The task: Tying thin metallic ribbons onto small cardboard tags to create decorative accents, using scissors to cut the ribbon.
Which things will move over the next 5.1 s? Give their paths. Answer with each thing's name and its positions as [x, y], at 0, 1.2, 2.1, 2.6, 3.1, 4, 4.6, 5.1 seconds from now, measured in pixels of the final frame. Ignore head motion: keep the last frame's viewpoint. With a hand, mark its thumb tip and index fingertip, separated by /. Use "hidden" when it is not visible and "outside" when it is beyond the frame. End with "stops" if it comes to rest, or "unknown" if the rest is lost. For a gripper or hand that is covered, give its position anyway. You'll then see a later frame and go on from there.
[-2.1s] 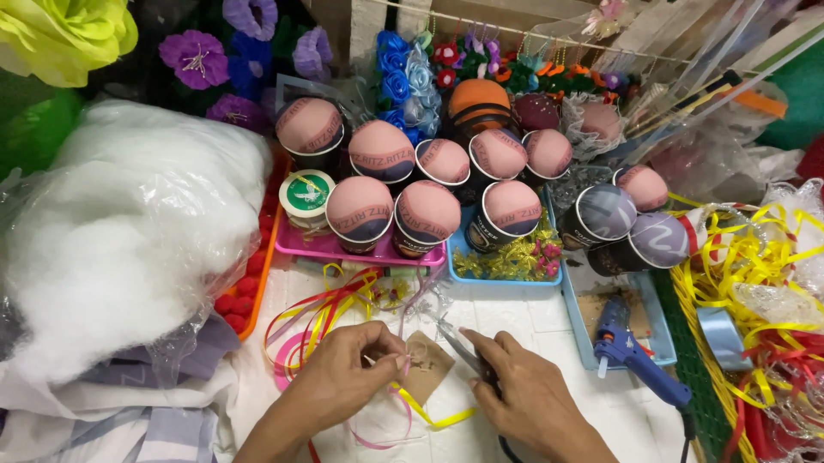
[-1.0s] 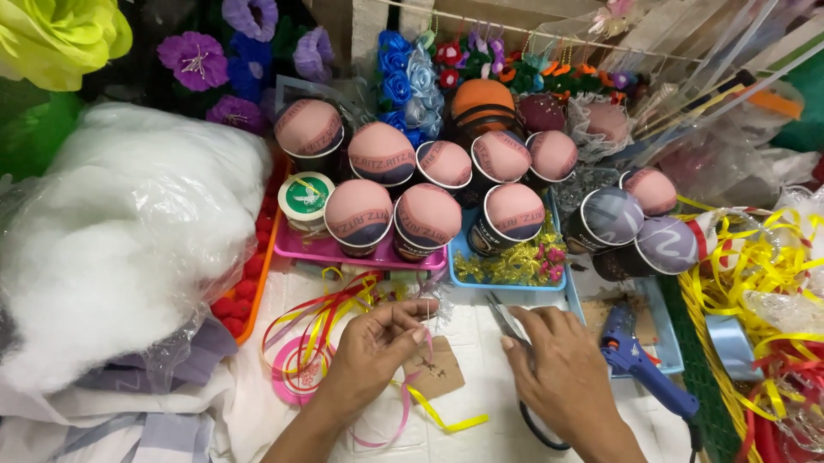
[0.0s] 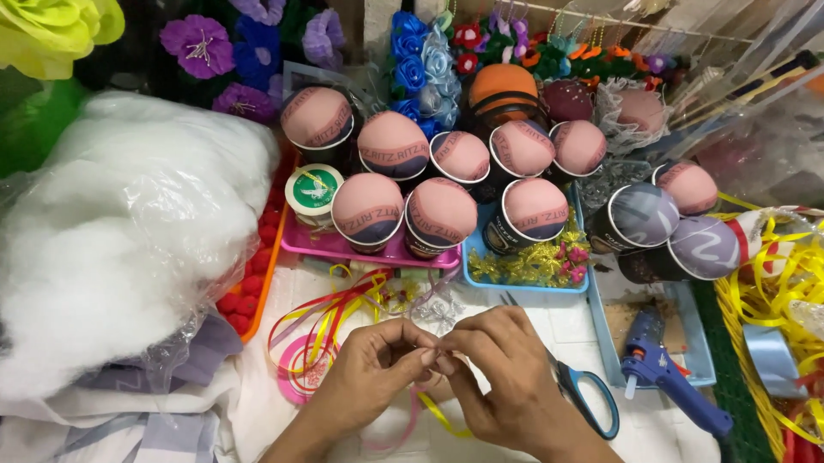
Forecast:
thin pink ribbon: [429, 360] [416, 344] [430, 369] [436, 370] [438, 364] [431, 368] [432, 362] [439, 357]
needle with white thread: [436, 347] [561, 346] [458, 323] [433, 344] stops
left hand: [434, 353]/[436, 354] [409, 333]/[405, 336] [427, 354]/[425, 357] [435, 362]/[429, 367] [438, 362]/[437, 366] [434, 351]/[431, 369] [432, 351]/[427, 370] [443, 366]/[444, 363]
right hand: [446, 353]/[446, 349] [668, 323]/[666, 324] [495, 323]/[474, 316] [447, 357]/[449, 366] [454, 350]/[454, 360] [455, 351]/[446, 354] [449, 355]/[437, 345] [453, 350]/[446, 349]

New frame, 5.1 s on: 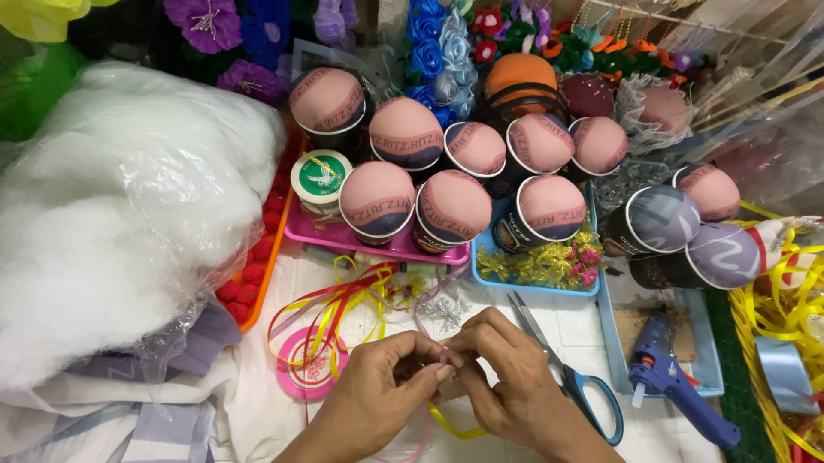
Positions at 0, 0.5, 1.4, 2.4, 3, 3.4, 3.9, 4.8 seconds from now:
left hand: [447, 367]/[448, 364] [437, 358]/[443, 367] [437, 352]/[444, 362] [436, 355]/[446, 359] [437, 356]/[444, 359] [439, 359]/[444, 366] [438, 358]/[443, 368] [437, 352]/[440, 363]

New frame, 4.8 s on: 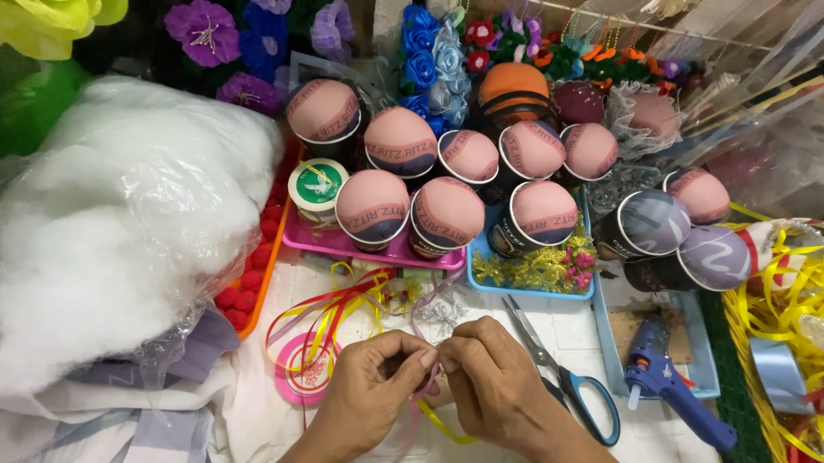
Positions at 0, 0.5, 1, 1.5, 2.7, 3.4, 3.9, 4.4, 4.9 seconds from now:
needle with white thread: hidden hidden hidden [442, 335] [453, 346] [447, 345] [445, 370] stops
left hand: [433, 355]/[436, 367] [436, 360]/[438, 366] [430, 347]/[436, 357] [420, 343]/[429, 357] [439, 368]/[435, 390] [428, 357]/[431, 373] [425, 357]/[430, 377] [428, 358]/[430, 379] [429, 361]/[434, 383]
right hand: [453, 357]/[447, 352] [454, 354]/[447, 352] [450, 363]/[440, 347] [477, 349]/[452, 321] [483, 347]/[465, 345] [475, 343]/[462, 343] [471, 364]/[454, 369] stops

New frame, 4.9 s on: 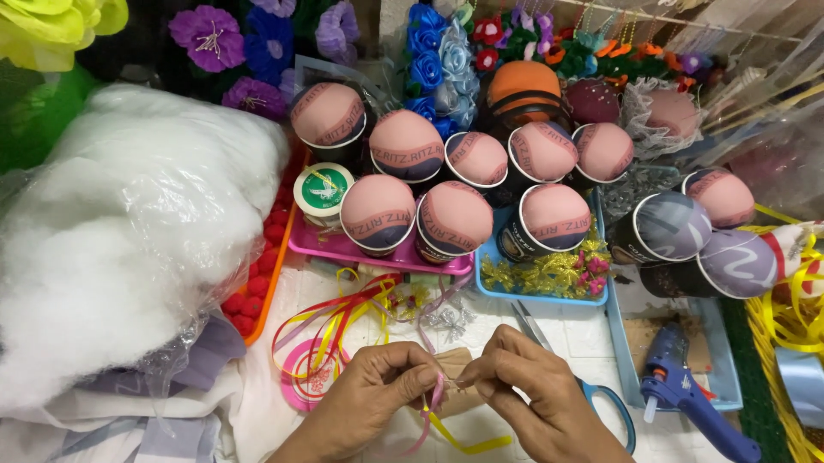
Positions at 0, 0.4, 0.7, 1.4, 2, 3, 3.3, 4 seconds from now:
needle with white thread: [452, 381] [451, 382] [450, 382] [451, 383] [451, 385] [450, 381] [455, 370] [439, 367]
right hand: [482, 380]/[462, 382] [480, 382]/[459, 384] [481, 382]/[456, 384] [474, 386]/[457, 388] [469, 386]/[455, 387] [468, 383]/[456, 389] [466, 371]/[472, 369] [454, 378]/[447, 375]

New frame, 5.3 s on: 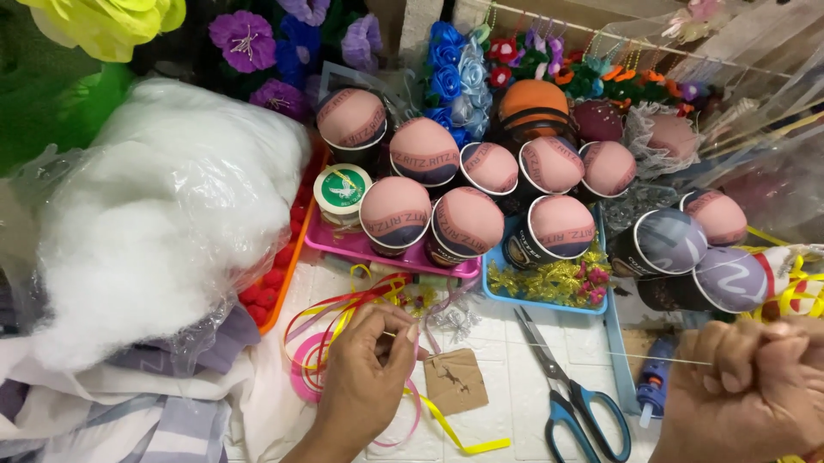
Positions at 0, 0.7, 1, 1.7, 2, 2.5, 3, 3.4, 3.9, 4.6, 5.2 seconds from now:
thin pink ribbon: [418, 356] [454, 375] [460, 371] [459, 370] [455, 371] [450, 377] [443, 373] [446, 372] [446, 371] [449, 373] [448, 379]
needle with white thread: [605, 355] hidden hidden hidden hidden hidden hidden [462, 365] [461, 365] [463, 367] [463, 373]
left hand: [412, 329]/[414, 340] [450, 367]/[447, 378] [461, 383]/[458, 381] [453, 378]/[458, 375] [448, 365]/[458, 367] [449, 364]/[451, 376] [445, 356]/[446, 371] [444, 356]/[450, 371] [441, 357]/[453, 366] [444, 361]/[456, 365] [446, 367]/[456, 370]
right hand: [767, 331]/[764, 340] [465, 371]/[460, 368] [474, 367]/[473, 374] [471, 372]/[468, 373] [470, 377]/[462, 366] [470, 367]/[467, 361] [494, 365]/[485, 318] [481, 378]/[478, 369] [480, 374]/[478, 376] [481, 376]/[478, 379] [474, 375]/[474, 382]

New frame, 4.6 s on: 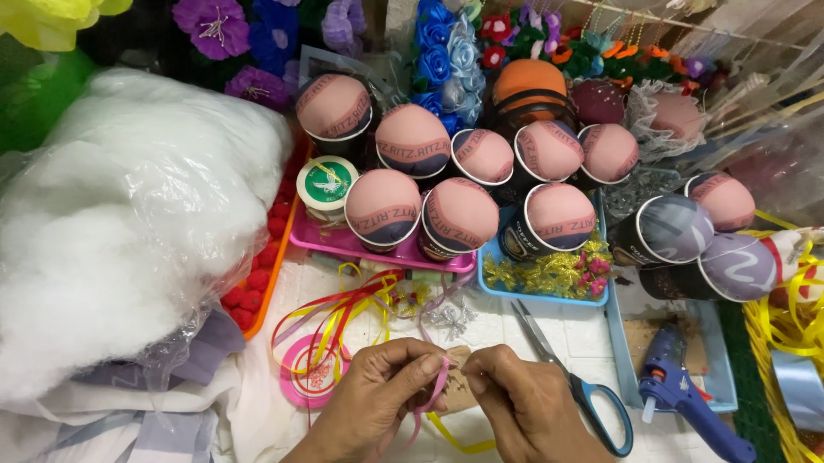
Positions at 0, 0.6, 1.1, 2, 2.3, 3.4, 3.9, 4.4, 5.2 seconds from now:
thin pink ribbon: [443, 373] [442, 379] [443, 381] [448, 379] [449, 378] [441, 372] [432, 355] [399, 343] [429, 371]
needle with white thread: [457, 368] [458, 373] [458, 375] [457, 368] [455, 367] [444, 363] [503, 368] [610, 395] [453, 360]
left hand: [438, 361]/[450, 363] [440, 366]/[451, 368] [441, 369]/[446, 375] [446, 366]/[449, 378] [447, 364]/[447, 380] [440, 366]/[442, 374] [427, 348]/[429, 357] [391, 326]/[396, 331] [427, 352]/[435, 364]
right hand: [476, 376]/[473, 380] [469, 376]/[469, 383] [469, 376]/[468, 383] [464, 373]/[470, 383] [469, 373]/[470, 383] [460, 371]/[455, 370] [574, 393]/[571, 388] outside/[810, 424] [474, 354]/[468, 366]

